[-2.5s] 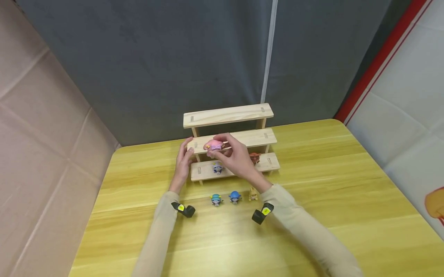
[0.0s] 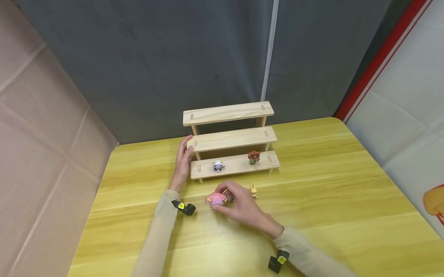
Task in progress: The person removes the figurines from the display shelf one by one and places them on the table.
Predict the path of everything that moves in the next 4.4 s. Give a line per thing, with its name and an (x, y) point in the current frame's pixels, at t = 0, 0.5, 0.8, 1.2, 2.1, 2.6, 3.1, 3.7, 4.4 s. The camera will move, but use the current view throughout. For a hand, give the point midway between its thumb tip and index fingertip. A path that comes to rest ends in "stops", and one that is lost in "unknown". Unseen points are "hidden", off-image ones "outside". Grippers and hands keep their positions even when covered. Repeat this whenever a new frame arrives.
pink figurine: (216, 200) (218, 210) (217, 214) stops
right hand: (213, 203) (214, 214) (213, 218) (211, 219) (212, 221) (214, 215) (220, 191) (234, 171) (244, 160)

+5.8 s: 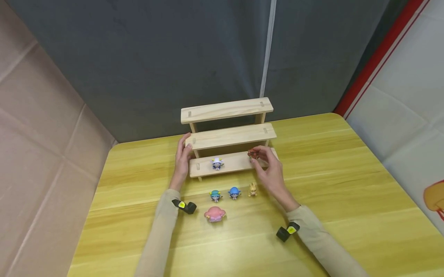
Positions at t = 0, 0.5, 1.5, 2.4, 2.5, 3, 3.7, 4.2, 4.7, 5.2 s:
reddish-brown figurine: (253, 155) (249, 158) (244, 171) (241, 184) (240, 186) (239, 195) (236, 203) (236, 206) stops
right hand: (252, 155) (249, 159) (243, 173) (239, 187) (239, 189) (237, 198) (234, 208) stops

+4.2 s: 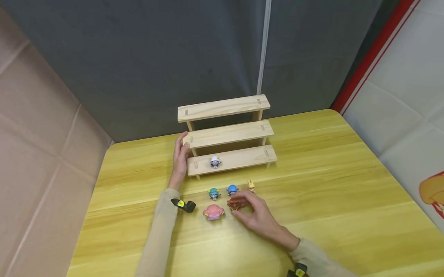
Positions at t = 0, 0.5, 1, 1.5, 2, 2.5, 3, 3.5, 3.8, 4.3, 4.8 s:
right hand: (230, 208) (230, 207) (230, 208) (230, 210) (230, 210) (229, 208) (226, 203) (227, 187) (226, 178) (221, 169) (215, 165)

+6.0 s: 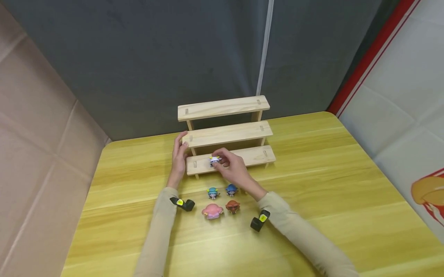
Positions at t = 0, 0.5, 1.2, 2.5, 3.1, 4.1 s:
white and purple figurine: (215, 161) (219, 163) (227, 169) (246, 189) (249, 196) (252, 203)
right hand: (212, 161) (216, 163) (224, 170) (245, 191) (249, 199) (251, 205)

